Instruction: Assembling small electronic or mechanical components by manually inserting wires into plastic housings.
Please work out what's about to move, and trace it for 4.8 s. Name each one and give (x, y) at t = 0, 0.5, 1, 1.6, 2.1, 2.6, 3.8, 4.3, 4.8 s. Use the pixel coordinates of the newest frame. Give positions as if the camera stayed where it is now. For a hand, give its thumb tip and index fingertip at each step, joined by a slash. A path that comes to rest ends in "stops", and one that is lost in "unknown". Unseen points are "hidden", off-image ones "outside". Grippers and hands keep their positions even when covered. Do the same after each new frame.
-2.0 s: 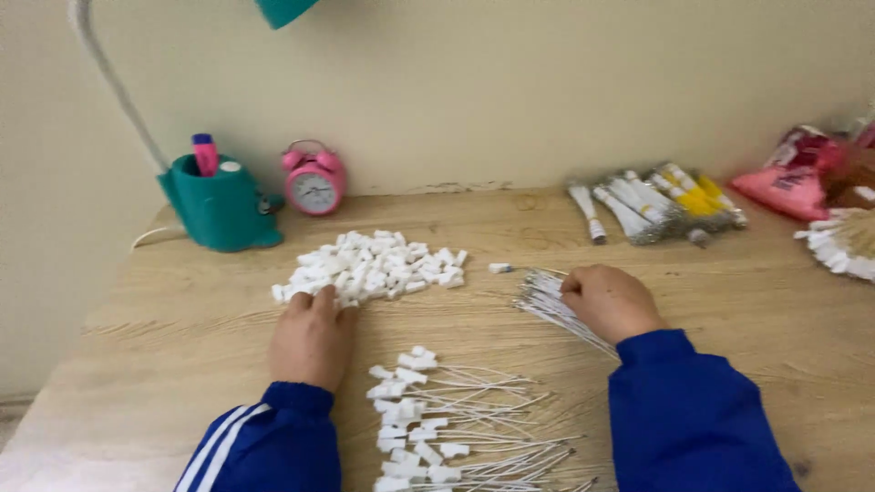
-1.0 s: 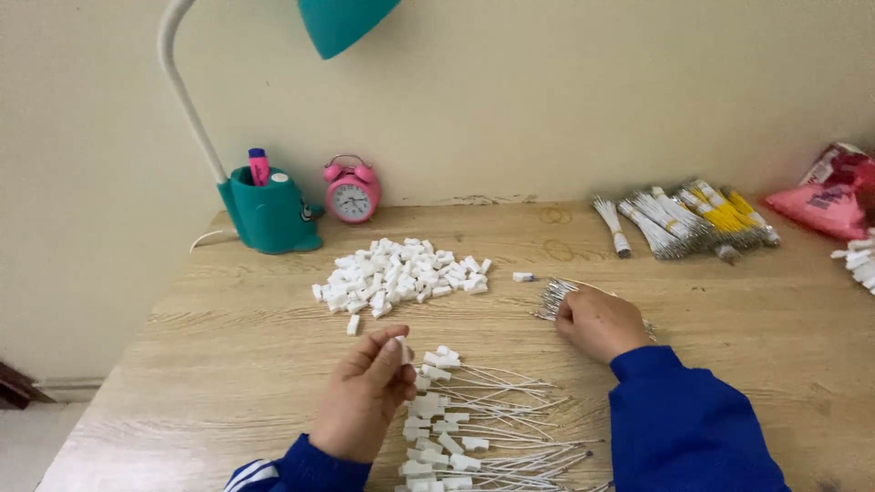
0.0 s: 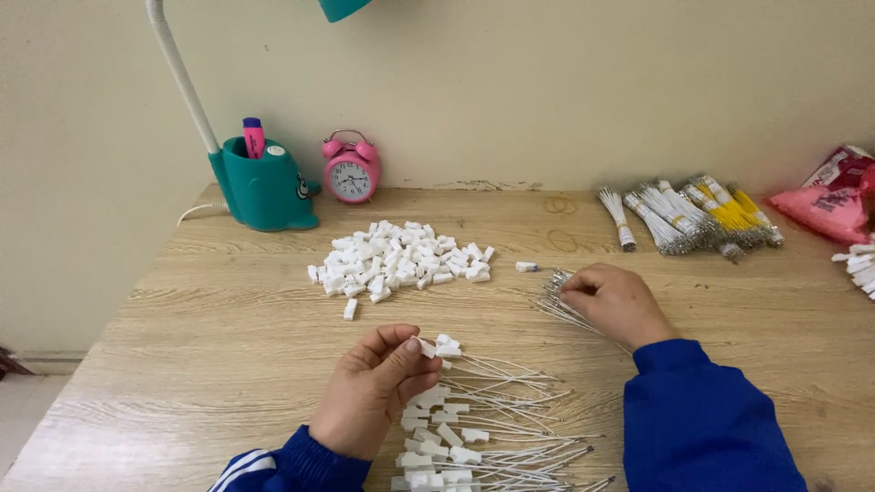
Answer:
small white plastic housing: (425, 347) (424, 341) (424, 340) (429, 346) (431, 346) (436, 347) (445, 345) stops
thin white wire: (563, 291) (466, 337) (457, 342) (457, 345) (459, 345) (456, 347) (472, 350) hidden hidden
small white plastic housing: (350, 309) (350, 309) (350, 309) (350, 309) (350, 309) (350, 309) hidden (352, 329) (382, 339)
left hand: (416, 346)/(412, 333) (409, 339)/(418, 325) (405, 332)/(412, 341) (413, 335)/(418, 340) (414, 336)/(419, 345) (419, 341)/(422, 346) (372, 331)/(366, 303) (333, 343)/(357, 316) (380, 349)/(390, 329)
right hand: (563, 295)/(562, 295) (473, 332)/(473, 335) (464, 343)/(467, 347) (465, 343)/(466, 351) (465, 342)/(468, 351) (458, 349)/(462, 355) (466, 337)/(467, 343) (556, 312)/(556, 319) (555, 306)/(559, 317)

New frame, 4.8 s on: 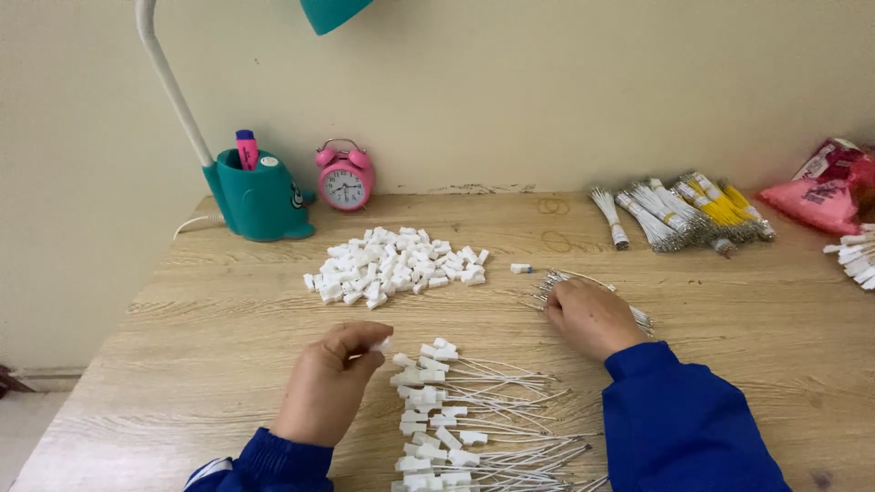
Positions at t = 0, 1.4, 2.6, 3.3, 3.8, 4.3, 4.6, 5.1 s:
small white plastic housing: (381, 346) (403, 348) (414, 351) (416, 353) (417, 351) (418, 352) (405, 346) (420, 351)
thin white wire: hidden (543, 268) (453, 345) (451, 349) (450, 348) (452, 349) (473, 327) (455, 346)
left hand: (379, 355)/(389, 335) (413, 360)/(415, 337) (427, 365)/(422, 344) (429, 367)/(424, 348) (427, 365)/(427, 345) (428, 362)/(429, 349) (410, 356)/(413, 341) (426, 361)/(426, 344)
right hand: (553, 307)/(557, 318) (552, 270)/(553, 265) (460, 344)/(463, 350) (460, 350)/(464, 356) (460, 351)/(460, 351) (459, 350)/(461, 354) (482, 331)/(480, 333) (464, 347)/(467, 351)

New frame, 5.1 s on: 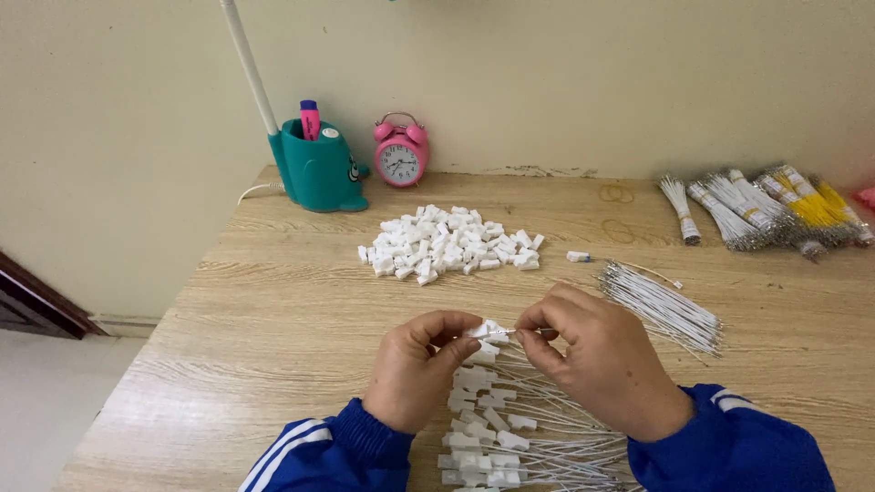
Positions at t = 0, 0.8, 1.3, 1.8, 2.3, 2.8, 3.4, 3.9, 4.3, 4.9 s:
small white plastic housing: (477, 332) (479, 334) (483, 336) (483, 335) (483, 336) (487, 337) (483, 345) (479, 353) (482, 351) hidden
thin white wire: (514, 331) (511, 334) (509, 335) (510, 335) (511, 336) (510, 336) (508, 347) (541, 368) (542, 366) hidden
left hand: (479, 342)/(480, 326) (483, 346)/(484, 328) (487, 350)/(488, 330) (485, 347)/(487, 330) (487, 349)/(488, 331) (488, 352)/(488, 335) (479, 357)/(482, 342) (475, 362)/(479, 345) (484, 360)/(481, 346) (402, 291)/(412, 275)
right hand: (524, 333)/(528, 336) (517, 339)/(522, 340) (513, 339)/(515, 342) (516, 340)/(517, 342) (513, 340)/(515, 339) (515, 339)/(516, 340) (508, 343)/(513, 340) (601, 315)/(602, 318) (606, 291)/(607, 299) (574, 289)/(562, 277)

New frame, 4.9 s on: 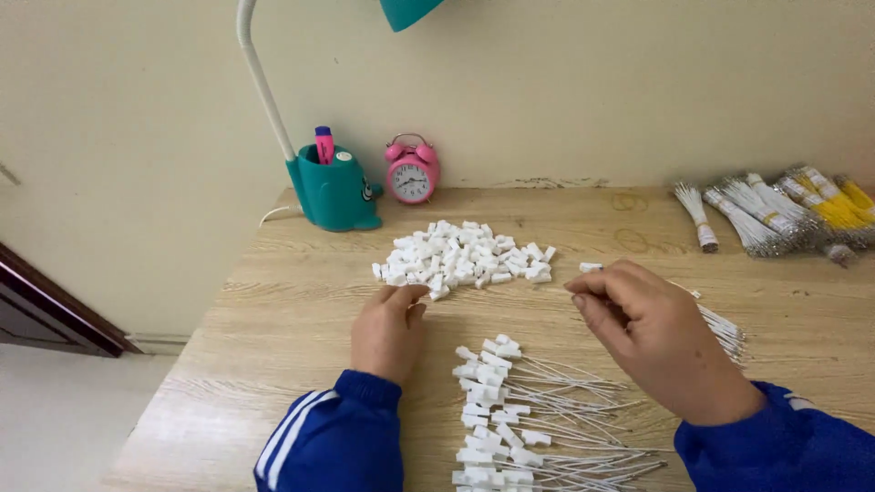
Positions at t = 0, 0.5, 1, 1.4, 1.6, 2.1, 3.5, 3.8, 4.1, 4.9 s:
small white plastic housing: hidden hidden (456, 302) (473, 330) (477, 332) (483, 336) (492, 342) (493, 342) (486, 337) hidden
thin white wire: (565, 290) (555, 307) (522, 316) (518, 333) (513, 339) (512, 343) (511, 344) (511, 344) (517, 337) hidden
left hand: (416, 306)/(425, 290) (442, 287)/(438, 282) (463, 310)/(455, 279) (470, 334)/(476, 306) (473, 336)/(476, 314) (471, 334)/(474, 327) (480, 341)/(481, 341) (482, 343)/(482, 341) (468, 334)/(475, 321) (443, 295)/(436, 283)
right hand: (582, 303)/(570, 291) (568, 316)/(562, 310) (527, 322)/(521, 317) (527, 336)/(527, 340) (522, 341)/(525, 348) (519, 344)/(522, 349) (515, 345)/(520, 348) (512, 346)/(517, 351) (510, 343)/(514, 344) (632, 319)/(635, 317)

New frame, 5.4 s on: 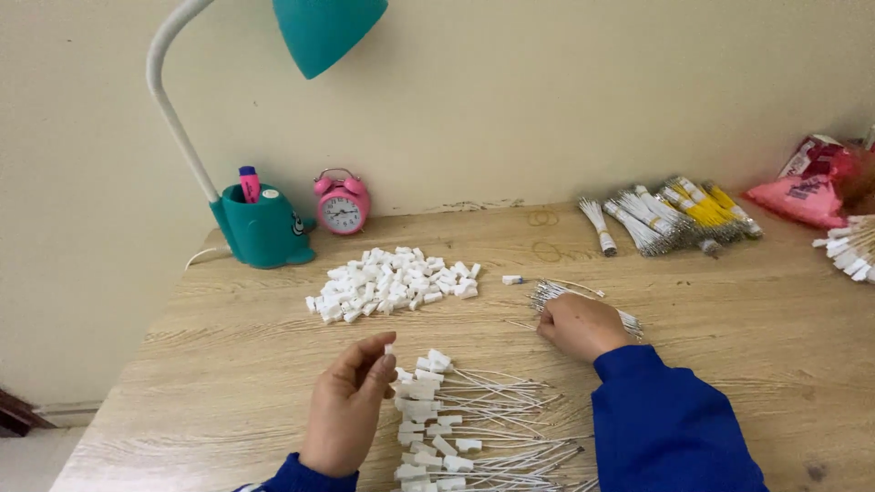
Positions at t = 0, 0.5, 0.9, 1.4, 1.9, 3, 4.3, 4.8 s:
small white plastic housing: (390, 351) (401, 356) (398, 355) (397, 353) (400, 352) (404, 360) (433, 360) hidden
thin white wire: hidden (501, 305) (434, 357) (433, 355) (433, 354) (431, 356) (456, 361) hidden
left hand: (390, 361)/(395, 339) (394, 360)/(395, 344) (391, 363)/(391, 348) (393, 362)/(391, 346) (394, 362)/(392, 347) (408, 368)/(407, 356) (345, 349)/(344, 328) (414, 311)/(413, 297)
right hand: (543, 326)/(550, 337) (511, 308)/(515, 313) (442, 363)/(446, 368) (442, 358)/(448, 365) (442, 356)/(448, 365) (435, 362)/(436, 370) (442, 364)/(449, 371) (544, 332)/(551, 334)

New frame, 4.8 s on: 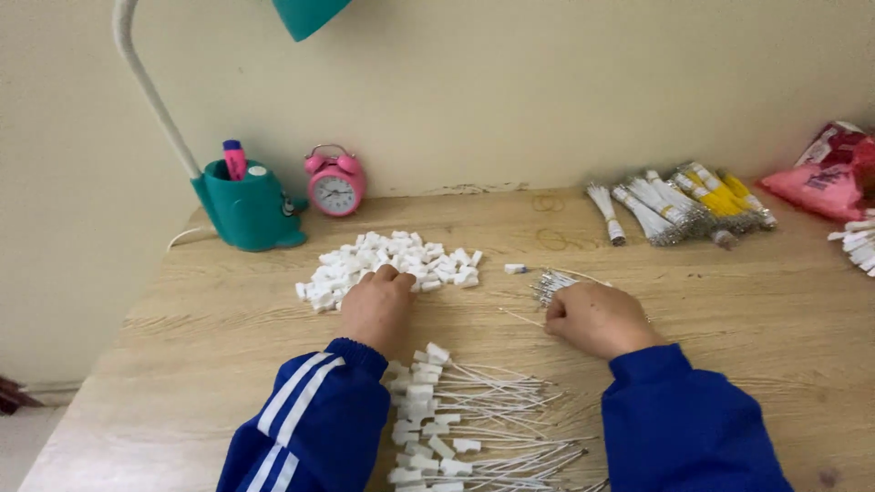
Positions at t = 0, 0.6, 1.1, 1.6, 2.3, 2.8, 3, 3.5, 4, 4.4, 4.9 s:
small white plastic housing: hidden hidden hidden hidden (378, 323) (393, 349) (400, 349) (402, 352) (401, 351) (404, 351) (410, 354)
thin white wire: (526, 320) (519, 314) (522, 305) (525, 296) (433, 320) (437, 359) (440, 355) stops
pile of white plastic housings: (386, 267) (386, 267) (377, 265) (356, 266) (332, 289) stops
left hand: (410, 299)/(409, 284) (431, 294)/(437, 280) (495, 289)/(502, 252) (435, 290)/(434, 289) (395, 340)/(384, 300) (395, 360)/(382, 338) (383, 349)/(386, 338) (385, 353)/(388, 342) (388, 353)/(390, 336) (392, 357)/(397, 334) (403, 360)/(407, 341)
right hand: (548, 326)/(554, 327) (534, 323)/(536, 327) (535, 326)/(547, 334) (529, 302)/(536, 319) (441, 325)/(439, 332) (448, 363)/(451, 367) (452, 358)/(454, 364) (453, 360)/(459, 367) (451, 360)/(458, 369) (451, 361)/(460, 369) (455, 354)/(460, 360)

